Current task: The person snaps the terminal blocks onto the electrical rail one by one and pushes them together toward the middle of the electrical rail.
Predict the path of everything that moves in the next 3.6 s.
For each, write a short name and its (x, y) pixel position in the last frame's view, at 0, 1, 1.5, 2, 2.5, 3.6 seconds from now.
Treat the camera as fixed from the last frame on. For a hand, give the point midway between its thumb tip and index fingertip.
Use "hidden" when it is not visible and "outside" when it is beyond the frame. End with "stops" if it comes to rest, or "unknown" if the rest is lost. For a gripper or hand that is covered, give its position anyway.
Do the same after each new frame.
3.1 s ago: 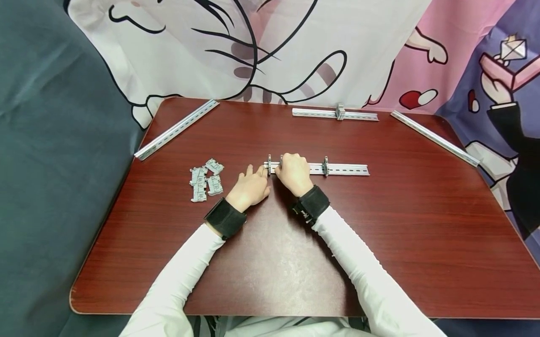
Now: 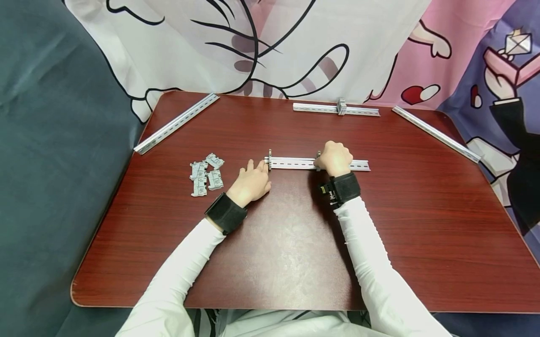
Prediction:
gray terminal block: (270, 159) (270, 159) (270, 159) (270, 158) (274, 157) (291, 158)
right hand: (316, 160) (323, 158) (287, 158) (266, 163) (268, 165) (284, 164)

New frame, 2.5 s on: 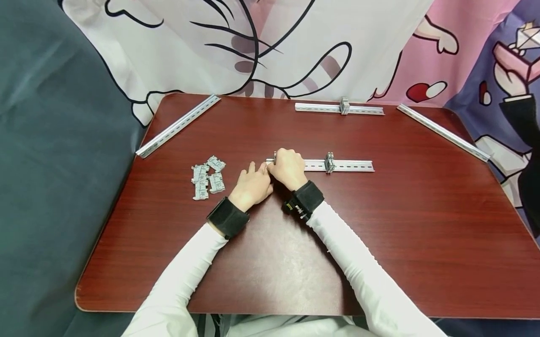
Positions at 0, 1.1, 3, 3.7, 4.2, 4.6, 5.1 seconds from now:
gray terminal block: (275, 159) (292, 160) (315, 160) (318, 161) (319, 162) stops
right hand: (269, 167) (285, 166) (310, 163) (314, 162) (316, 161) (319, 156) (316, 159)

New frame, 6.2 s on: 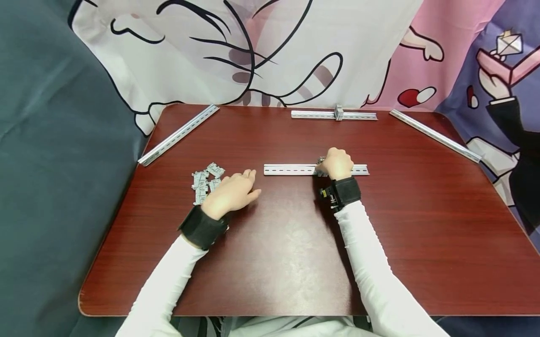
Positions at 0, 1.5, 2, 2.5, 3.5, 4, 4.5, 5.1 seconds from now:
slotted metal rail: (316, 169) (328, 156) (335, 150) (339, 141) (336, 131) stops
gray terminal block: (320, 168) (333, 154) (341, 147) (345, 138) (341, 129) stops
left hand: (251, 181) (229, 223) (229, 221) (230, 221) (231, 219) (229, 220) (227, 224) (221, 217)
right hand: (315, 165) (332, 152) (338, 145) (342, 136) (338, 129) (338, 124) (337, 123) (349, 134)

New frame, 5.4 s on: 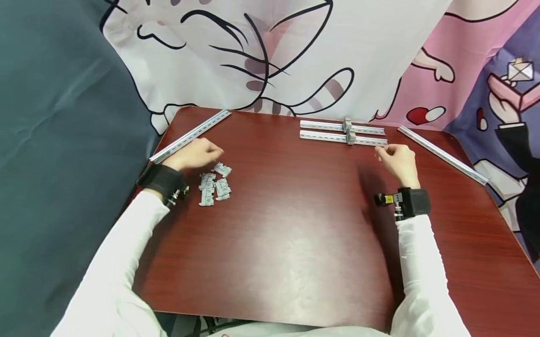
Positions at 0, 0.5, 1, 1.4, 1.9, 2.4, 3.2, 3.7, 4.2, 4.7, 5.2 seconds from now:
slotted metal rail: (191, 136) (191, 136) (191, 136) (195, 138) (209, 139) (221, 141) (235, 148) (238, 150) (257, 156) (273, 160) (286, 163)
left hand: (216, 156) (202, 125) (202, 133) (207, 136) (221, 138) (233, 143) (243, 152) (249, 155) (264, 165) (278, 171) (293, 174)
right hand: (371, 152) (380, 160) (378, 160) (378, 167) (375, 169) (374, 170) (376, 171) (374, 172) (373, 174) (369, 177) (366, 177)

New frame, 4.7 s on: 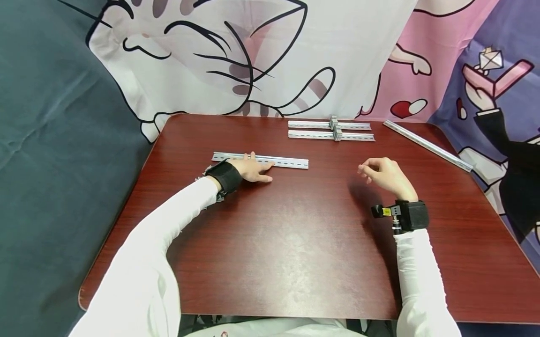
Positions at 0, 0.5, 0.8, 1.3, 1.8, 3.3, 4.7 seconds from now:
slotted metal rail: (261, 160) (274, 162) (284, 164) (292, 167) (300, 171) (305, 175) (305, 175)
gray terminal block: (213, 172) (213, 172) (213, 172) (213, 172) (213, 172) (219, 173) (269, 171)
left hand: (267, 170) (281, 172) (290, 174) (302, 178) (312, 182) (213, 170) (261, 167)
right hand: (353, 170) (351, 171) (350, 173) (348, 176) (348, 176) (334, 187) (263, 172)

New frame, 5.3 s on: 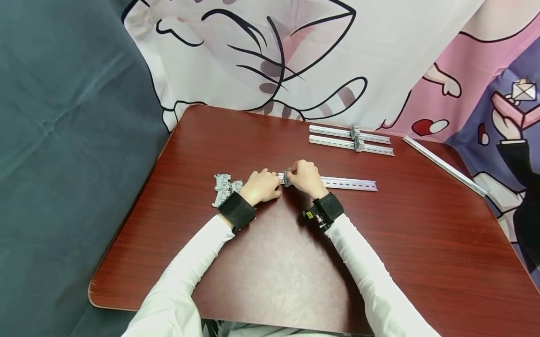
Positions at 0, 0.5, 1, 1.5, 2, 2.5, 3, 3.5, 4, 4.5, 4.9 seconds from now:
gray terminal block: (222, 182) (222, 182) (222, 182) (222, 182) (222, 182) (234, 185) (245, 188) (267, 178) (283, 171) (298, 174) (297, 178)
left hand: (270, 193) (271, 194) (272, 192) (273, 191) (261, 183) (234, 186) (237, 190) (258, 181) (274, 177) (271, 192) (273, 193)

